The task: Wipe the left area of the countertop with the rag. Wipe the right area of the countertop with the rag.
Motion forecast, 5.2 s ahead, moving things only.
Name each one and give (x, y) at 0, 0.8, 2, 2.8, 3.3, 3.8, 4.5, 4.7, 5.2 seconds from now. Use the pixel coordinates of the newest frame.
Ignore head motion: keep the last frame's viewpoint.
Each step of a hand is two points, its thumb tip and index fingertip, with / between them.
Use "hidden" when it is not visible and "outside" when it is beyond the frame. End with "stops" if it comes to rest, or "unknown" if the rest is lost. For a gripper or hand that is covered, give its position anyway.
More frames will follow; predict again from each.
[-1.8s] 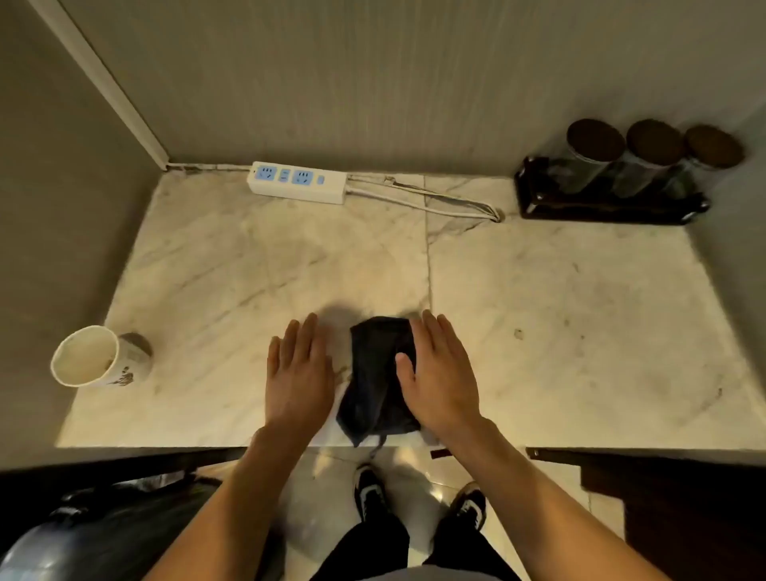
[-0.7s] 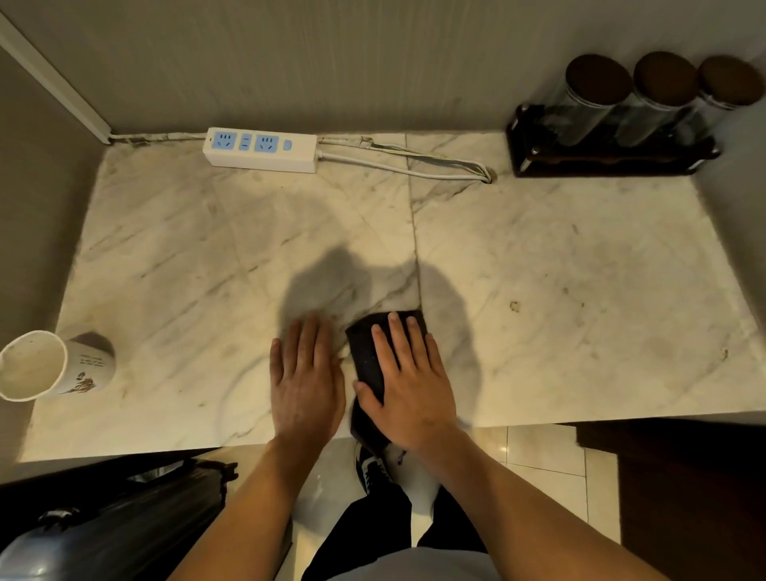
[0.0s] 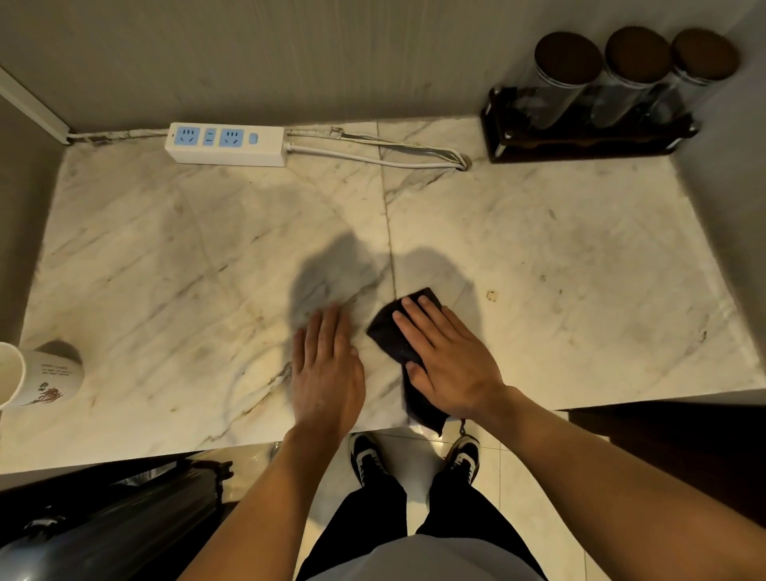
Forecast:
dark rag: (414, 355) (418, 279) (440, 223) (459, 297) (473, 349) (497, 361) (493, 287) (489, 262) (494, 213)
left hand: (348, 350)/(338, 314) (383, 320)/(361, 288) (385, 320)/(364, 289) (385, 321)/(363, 289) (385, 317)/(364, 284) (417, 299)/(393, 271) (423, 301)/(397, 275) stops
right hand: (410, 360)/(402, 311) (411, 280)/(406, 237) (418, 218)/(445, 187) (439, 291)/(469, 257) (456, 347)/(479, 307) (490, 369)/(478, 317) (486, 289)/(472, 245) (480, 265)/(469, 222) (479, 208)/(490, 171)

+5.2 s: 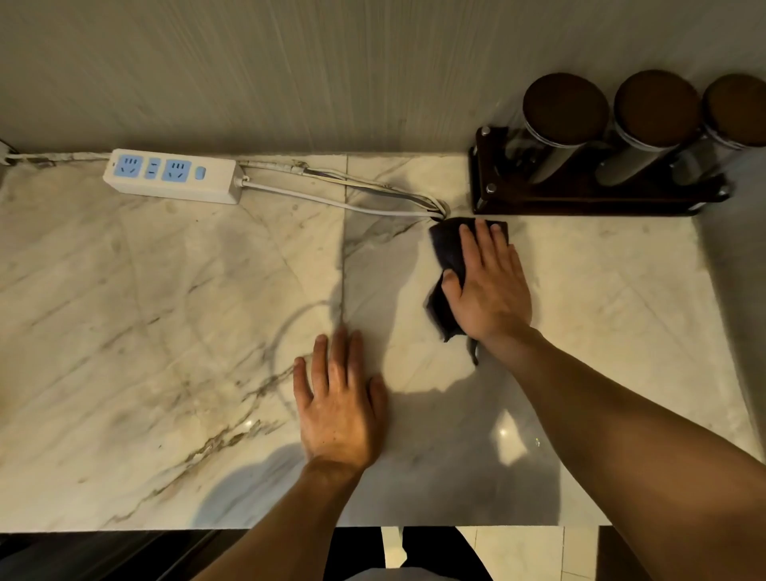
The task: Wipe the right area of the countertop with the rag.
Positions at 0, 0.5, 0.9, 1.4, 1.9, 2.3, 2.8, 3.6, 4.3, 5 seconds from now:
dark rag: (468, 276) (488, 271) (497, 309) (504, 389) (511, 449) (532, 465) (542, 414) (538, 320) (566, 269) (592, 350)
left hand: (373, 376)/(348, 338) (373, 377)/(349, 338) (371, 377)/(348, 339) (373, 376)/(350, 334) (386, 380)/(365, 338) (447, 398)/(428, 349) (457, 386)/(432, 344) stops
right hand: (450, 269)/(469, 225) (472, 260)/(516, 236) (472, 298)/(529, 274) (483, 375)/(536, 349) (486, 441)/(528, 397) (522, 472)/(518, 406) (533, 426)/(518, 365) (528, 327)/(522, 270) (551, 261)/(591, 231) (582, 339)/(636, 320)

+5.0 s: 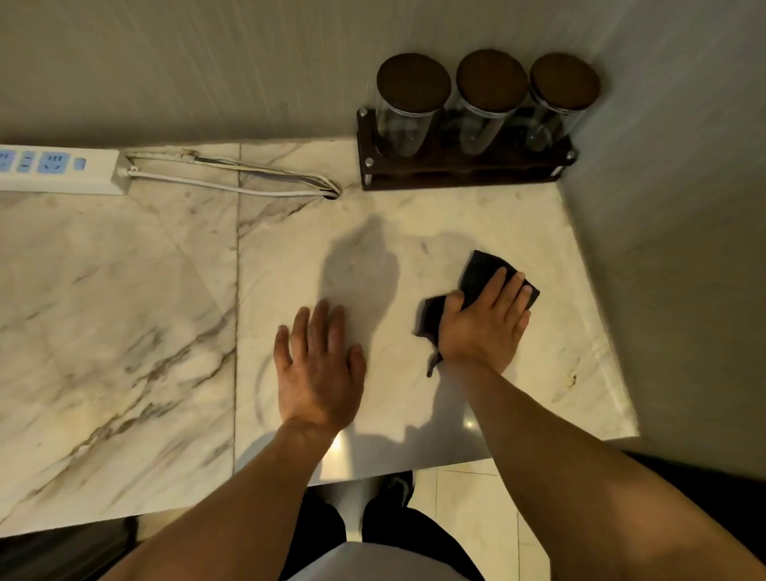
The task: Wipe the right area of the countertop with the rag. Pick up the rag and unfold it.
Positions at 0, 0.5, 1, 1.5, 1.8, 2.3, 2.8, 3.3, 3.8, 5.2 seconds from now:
dark rag: (475, 303) (484, 372) (504, 398) (508, 351) (499, 293) (515, 233) (531, 247) (546, 307) (574, 392) (320, 514)
left hand: (354, 346)/(332, 313) (352, 346)/(334, 313) (413, 349)/(398, 314) (421, 347)/(400, 314) (420, 348)/(400, 314) (420, 350)/(401, 315) (419, 350)/(401, 317) (422, 347)/(401, 314) (416, 348)/(403, 311) (262, 417)/(272, 431)
right hand: (464, 293)/(509, 271) (471, 364)/(517, 338) (489, 401)/(498, 342) (496, 355)/(491, 299) (490, 298)/(488, 248) (503, 225)/(524, 191) (530, 241)/(555, 214) (547, 307)/(575, 279) (570, 386)/(600, 358) (351, 452)/(286, 484)

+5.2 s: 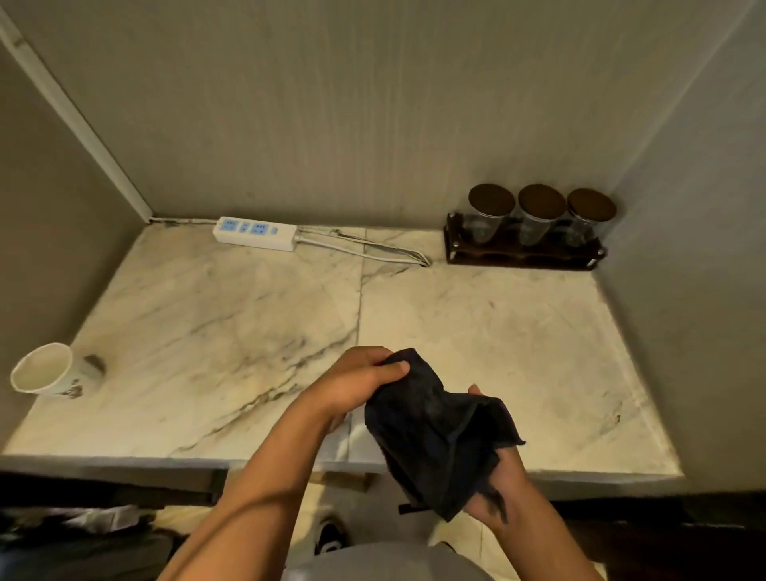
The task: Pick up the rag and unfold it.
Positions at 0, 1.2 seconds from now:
dark rag: (438, 434) (302, 388)
left hand: (406, 366)/(409, 378) (269, 419)/(263, 415)
right hand: (459, 396)/(418, 411) (338, 354)/(340, 342)

